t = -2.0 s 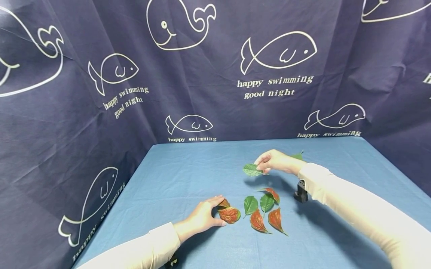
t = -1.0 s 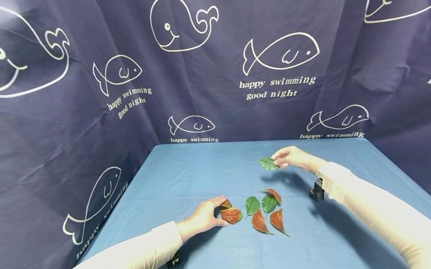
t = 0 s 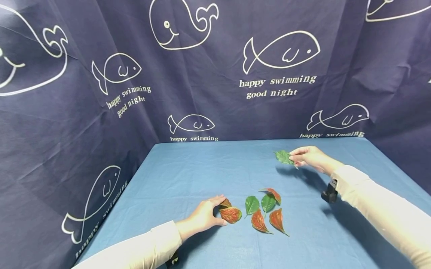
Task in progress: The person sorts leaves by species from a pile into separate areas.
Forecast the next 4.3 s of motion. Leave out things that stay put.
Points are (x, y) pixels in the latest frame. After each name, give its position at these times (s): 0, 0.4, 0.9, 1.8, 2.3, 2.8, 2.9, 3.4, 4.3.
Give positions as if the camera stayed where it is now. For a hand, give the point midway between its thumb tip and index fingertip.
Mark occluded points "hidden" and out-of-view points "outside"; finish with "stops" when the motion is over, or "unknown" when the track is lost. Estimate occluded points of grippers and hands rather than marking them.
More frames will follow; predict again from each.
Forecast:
green leaf with pale veins: (286, 158) (292, 159) (300, 161) (303, 167) stops
right hand: (293, 158) (301, 158) (308, 162) (311, 165) (317, 161) (313, 157) (312, 157) (304, 159) (291, 161)

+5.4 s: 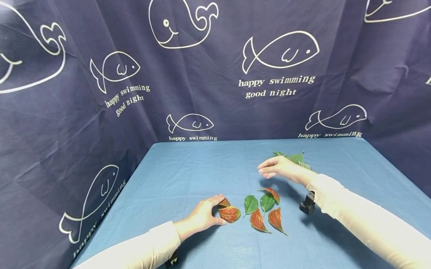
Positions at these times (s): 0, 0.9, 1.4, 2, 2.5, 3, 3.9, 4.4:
green leaf: (251, 204) (251, 204) (251, 204) (250, 204) (251, 205) (242, 188) (248, 178) (253, 176)
right hand: (264, 170) (254, 189) (252, 194) (252, 199) (254, 201) (253, 189) (259, 181) (264, 177)

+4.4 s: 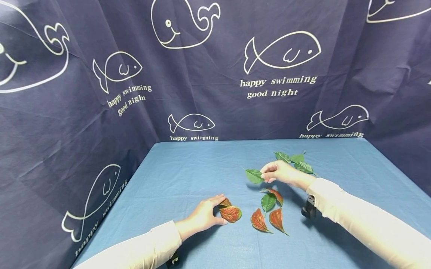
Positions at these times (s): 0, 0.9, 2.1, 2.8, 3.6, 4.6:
green leaf: (255, 176) (269, 166) (274, 163) (279, 164) stops
right hand: (266, 177) (278, 165) (282, 160) (287, 159) (288, 161) (287, 155)

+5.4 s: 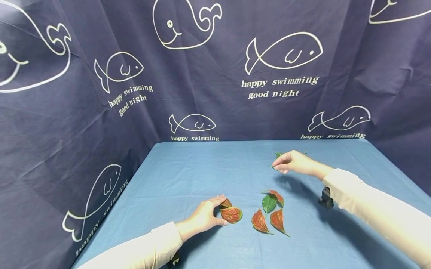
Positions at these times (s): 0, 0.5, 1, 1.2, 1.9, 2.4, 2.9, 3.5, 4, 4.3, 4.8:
green leaf: (269, 203) (269, 203) (269, 203) (269, 203) (269, 203) (269, 202) (268, 202) (267, 201) (264, 194) (265, 188) (268, 182)
curled red leaf: (277, 196) (277, 196) (277, 196) (277, 196) (277, 196) (274, 194) (272, 189) stops
right hand: (279, 167) (283, 181) (285, 195) (286, 197) (284, 207) (285, 210) (279, 205) (278, 202) (273, 194) (275, 188) (279, 182)

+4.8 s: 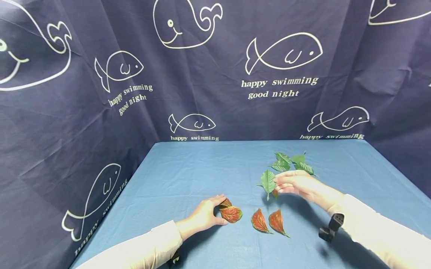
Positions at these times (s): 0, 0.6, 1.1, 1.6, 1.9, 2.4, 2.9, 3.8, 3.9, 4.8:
green leaf: (268, 182) (278, 175) (287, 173) (295, 169) (297, 167) (297, 168) (295, 169) stops
right hand: (279, 182) (289, 177) (299, 174) (305, 170) (306, 169) (305, 168) (304, 169) (304, 169) (305, 168) (309, 156)

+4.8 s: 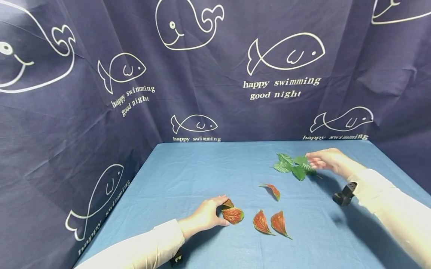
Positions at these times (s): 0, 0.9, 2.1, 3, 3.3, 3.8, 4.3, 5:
right hand: (311, 157) (304, 157) (296, 172) (289, 189) (290, 195) (289, 207) (288, 219) (287, 228)

